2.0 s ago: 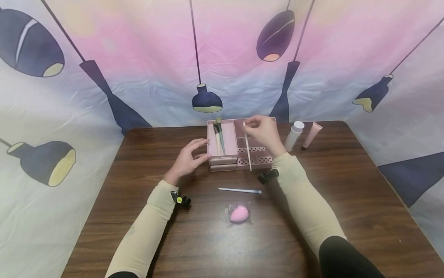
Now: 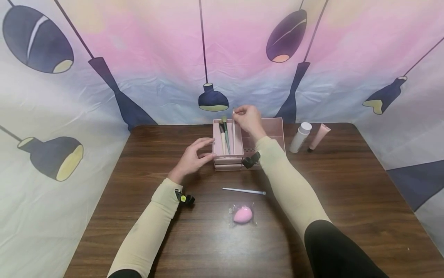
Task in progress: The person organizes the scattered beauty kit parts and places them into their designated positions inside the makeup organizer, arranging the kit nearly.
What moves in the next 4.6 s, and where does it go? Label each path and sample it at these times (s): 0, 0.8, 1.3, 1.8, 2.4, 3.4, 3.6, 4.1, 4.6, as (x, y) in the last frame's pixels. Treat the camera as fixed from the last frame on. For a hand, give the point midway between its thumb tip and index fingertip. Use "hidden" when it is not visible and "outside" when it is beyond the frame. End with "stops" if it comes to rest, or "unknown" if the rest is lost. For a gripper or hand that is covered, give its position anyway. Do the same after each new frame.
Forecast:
right hand: (228, 114) (230, 118) (237, 117) (246, 117) (259, 124) (284, 146) (288, 151) (294, 160) (300, 169)

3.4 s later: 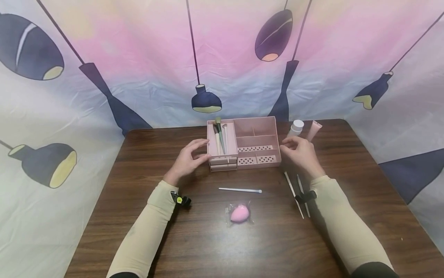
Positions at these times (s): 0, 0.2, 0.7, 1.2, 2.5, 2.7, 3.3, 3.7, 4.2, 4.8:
slim white makeup brush: (302, 193) (302, 193) (302, 193) (302, 193) (303, 195) (305, 196) (306, 196) (307, 194) (304, 188) (294, 179)
right hand: (277, 144) (282, 149) (287, 158) (293, 167) (294, 180) (294, 180) (295, 180) (296, 178) (294, 172) (284, 162)

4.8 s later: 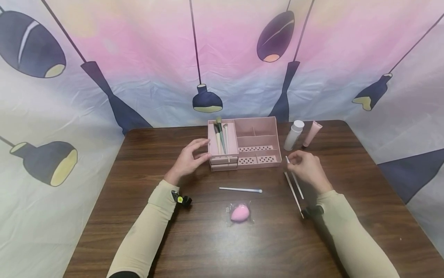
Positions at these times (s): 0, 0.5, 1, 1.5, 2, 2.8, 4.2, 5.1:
slim white makeup brush: (295, 178) (277, 165) (263, 152) (250, 143) (242, 137) (234, 133) (230, 139) (230, 139)
right hand: (284, 162) (267, 149) (254, 136) (239, 126) (232, 120) (226, 116) (237, 120) (262, 135)

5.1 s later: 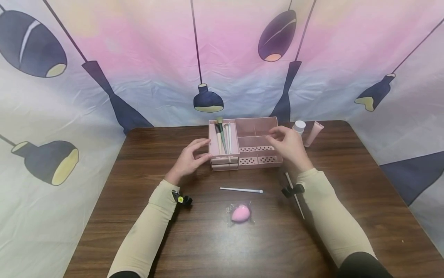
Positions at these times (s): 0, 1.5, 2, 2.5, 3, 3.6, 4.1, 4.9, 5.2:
long cream makeup brush with white ferrule: (295, 195) (295, 195) (295, 195) (295, 195) (296, 195) (296, 195) (299, 196) (302, 192) (302, 186)
right hand: (263, 135) (282, 163) (284, 169) (285, 172) (285, 174) (285, 177) (287, 179) (290, 175) (291, 169)

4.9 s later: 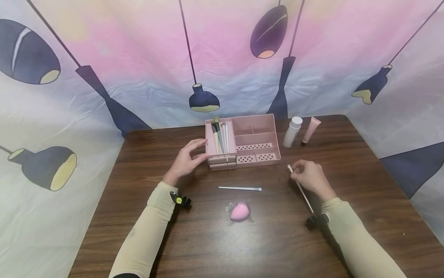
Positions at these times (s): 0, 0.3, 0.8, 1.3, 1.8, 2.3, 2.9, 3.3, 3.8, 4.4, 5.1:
long cream makeup brush with white ferrule: (300, 188) (300, 183) (296, 175) (287, 165) (281, 153) (268, 139) (255, 131) (245, 128) (233, 128) (231, 130) (231, 135)
right hand: (289, 172) (289, 166) (285, 158) (277, 147) (271, 136) (258, 122) (245, 113) (236, 111) (225, 112) stops

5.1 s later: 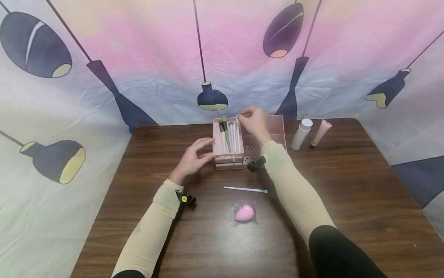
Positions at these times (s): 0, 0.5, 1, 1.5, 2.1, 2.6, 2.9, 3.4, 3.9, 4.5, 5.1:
right hand: (233, 114) (235, 117) (238, 119) (241, 123) (246, 141) (253, 153) (254, 162) (253, 176) (253, 181) (252, 187) (252, 188)

